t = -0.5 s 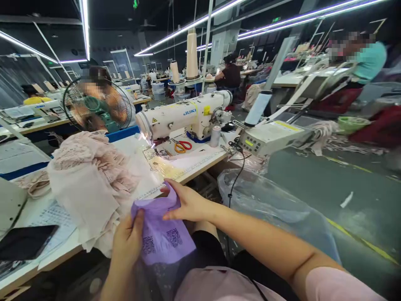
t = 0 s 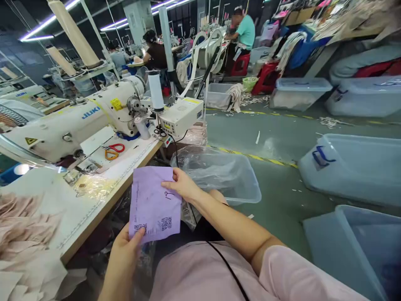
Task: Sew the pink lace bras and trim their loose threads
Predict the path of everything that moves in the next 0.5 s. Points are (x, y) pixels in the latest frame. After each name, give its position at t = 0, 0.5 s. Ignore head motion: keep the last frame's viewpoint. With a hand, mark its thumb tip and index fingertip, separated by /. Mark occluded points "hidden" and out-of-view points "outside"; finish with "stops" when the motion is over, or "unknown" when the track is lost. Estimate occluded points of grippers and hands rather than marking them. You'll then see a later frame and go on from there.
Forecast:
purple paper ticket with QR codes: (154, 202) (157, 211)
left hand: (147, 226)/(144, 220) (126, 218)/(125, 221)
right hand: (159, 187)/(163, 174) (181, 194)/(185, 193)

